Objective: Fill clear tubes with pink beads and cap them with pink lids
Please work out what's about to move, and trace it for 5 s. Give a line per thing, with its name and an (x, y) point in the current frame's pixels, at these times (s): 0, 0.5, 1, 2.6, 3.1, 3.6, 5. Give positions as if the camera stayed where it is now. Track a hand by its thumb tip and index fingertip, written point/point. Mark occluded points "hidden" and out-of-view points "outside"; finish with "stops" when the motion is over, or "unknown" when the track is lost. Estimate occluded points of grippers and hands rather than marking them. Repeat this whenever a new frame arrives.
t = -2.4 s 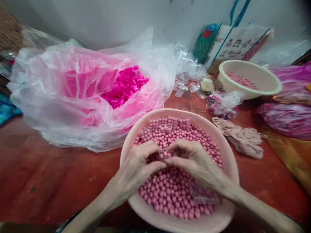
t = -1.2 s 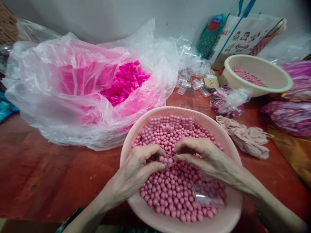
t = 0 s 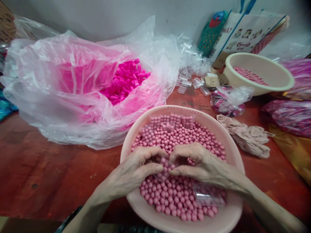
small clear plastic bead case: (164, 167) (163, 174) (163, 163) (142, 140) stops
small clear plastic bead case: (209, 194) (209, 194) (209, 194) (209, 194) (203, 185) (191, 146) (174, 157)
left hand: (164, 166)/(171, 160) (161, 166)/(167, 155) (162, 158)/(166, 147) (146, 146)/(147, 143) (139, 141)/(137, 141) (154, 160)/(160, 158) (167, 174)/(169, 148)
right hand: (172, 176)/(171, 172) (173, 183)/(178, 178) (171, 164)/(169, 156) (194, 168)/(190, 159) (209, 200)/(198, 179) (194, 152)/(187, 150) (176, 167)/(181, 163)

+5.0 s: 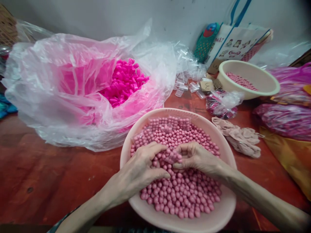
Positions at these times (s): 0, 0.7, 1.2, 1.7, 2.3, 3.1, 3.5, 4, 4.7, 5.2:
small clear plastic bead case: (172, 157) (167, 161) (166, 165) (170, 161) (171, 164) (170, 161) (168, 162) (169, 154) (170, 166) (168, 166)
left hand: (165, 173)/(167, 149) (161, 162)/(164, 155) (162, 171)/(163, 170) (164, 162)/(165, 165) (162, 166)/(165, 173) (161, 167)/(165, 174) (163, 170)/(163, 171) (163, 155)/(165, 158) (166, 165)/(170, 166) (160, 168)/(165, 169)
right hand: (173, 167)/(178, 163) (177, 168)/(171, 152) (169, 177)/(170, 172) (181, 166)/(178, 158) (177, 173)/(183, 172) (178, 159)/(171, 162) (177, 164)/(170, 171) (179, 154)/(171, 147) (172, 173)/(176, 170) (173, 173)/(177, 174)

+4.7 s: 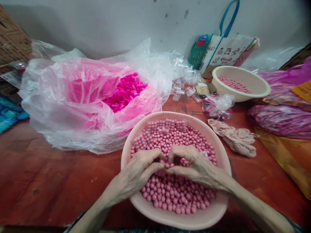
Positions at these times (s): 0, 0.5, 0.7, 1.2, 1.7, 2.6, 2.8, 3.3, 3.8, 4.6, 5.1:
small clear plastic bead case: (166, 163) (165, 165) (165, 165) (160, 159) (159, 174) (165, 158) (165, 161) (162, 149) (157, 142) (157, 130) (155, 130)
small clear plastic bead case: (204, 156) (204, 156) (204, 156) (204, 156) (204, 156) (204, 156) (204, 156) (204, 156) (204, 156) (204, 156) (191, 160)
left hand: (163, 164)/(167, 164) (158, 167)/(163, 168) (160, 166)/(164, 169) (159, 153)/(161, 157) (162, 167)/(166, 168) (162, 157)/(165, 157) (163, 162)/(166, 157) (155, 153)/(157, 142) (154, 144)/(156, 140) (152, 128)/(152, 133) (153, 129)/(153, 134)
right hand: (168, 171)/(172, 168) (170, 171)/(173, 172) (169, 173)/(174, 171) (170, 158)/(167, 146) (168, 180)/(165, 175) (174, 153)/(170, 154) (170, 155)/(168, 157) (170, 158)/(165, 141) (180, 141)/(176, 135) (172, 132)/(168, 133) (195, 167)/(195, 165)

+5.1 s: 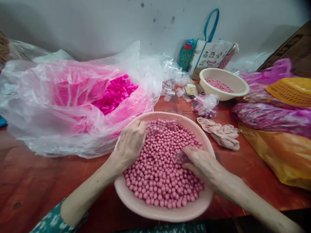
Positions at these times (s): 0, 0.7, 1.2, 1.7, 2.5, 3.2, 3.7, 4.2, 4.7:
small clear plastic bead case: (182, 157) (166, 150) (160, 154) (160, 159) (163, 151) (172, 125) stops
left hand: (144, 130)/(145, 134) (150, 161)/(159, 152) (163, 161)/(164, 158) (166, 165)/(163, 167) (161, 150)/(161, 151) (156, 162)/(159, 154) (156, 161)/(159, 156) (153, 164)/(156, 161) (152, 163)/(157, 161)
right hand: (186, 163)/(186, 161) (175, 155)/(172, 161) (160, 163)/(168, 170) (165, 167)/(159, 158) (163, 156)/(166, 158) (171, 141)/(168, 134) (180, 112)/(182, 111) (173, 99)/(176, 93) (165, 98)/(168, 90)

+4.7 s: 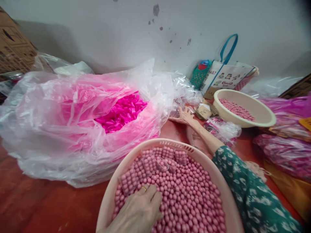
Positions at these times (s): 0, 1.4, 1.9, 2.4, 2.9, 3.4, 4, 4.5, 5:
small clear plastic bead case: hidden (182, 132) (185, 134) (188, 130) (183, 212) hidden hidden (163, 199) (158, 199)
left hand: (153, 210)/(160, 207) (168, 156)/(173, 150) (188, 134)/(188, 129) (193, 127)/(191, 125) (178, 220)/(188, 196) (157, 218)/(170, 214) (141, 201)/(149, 205) (156, 214)/(156, 206) (153, 211)/(156, 201)
right hand: (175, 116)/(178, 108) (181, 142)/(181, 137) unknown

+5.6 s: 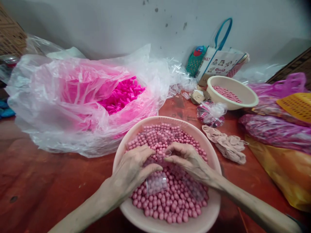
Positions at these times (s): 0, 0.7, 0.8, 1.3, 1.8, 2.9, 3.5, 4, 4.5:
small clear plastic bead case: (160, 157) (161, 160) (161, 156) (164, 151) (181, 140) stops
small clear plastic bead case: (179, 173) (179, 173) (179, 173) (179, 173) (179, 173) hidden (165, 160) (160, 157) (161, 161)
left hand: (157, 167)/(156, 161) (158, 167)/(156, 165) (159, 163)/(155, 165) (159, 163)/(162, 152) (156, 158)/(159, 156) (130, 179)/(145, 166) (142, 180)/(152, 166) (162, 163)/(159, 165) (164, 169)/(162, 170)
right hand: (165, 158)/(166, 160) (166, 167)/(167, 162) (170, 160)/(171, 160) (165, 157)/(166, 157) (181, 143)/(183, 147) unknown

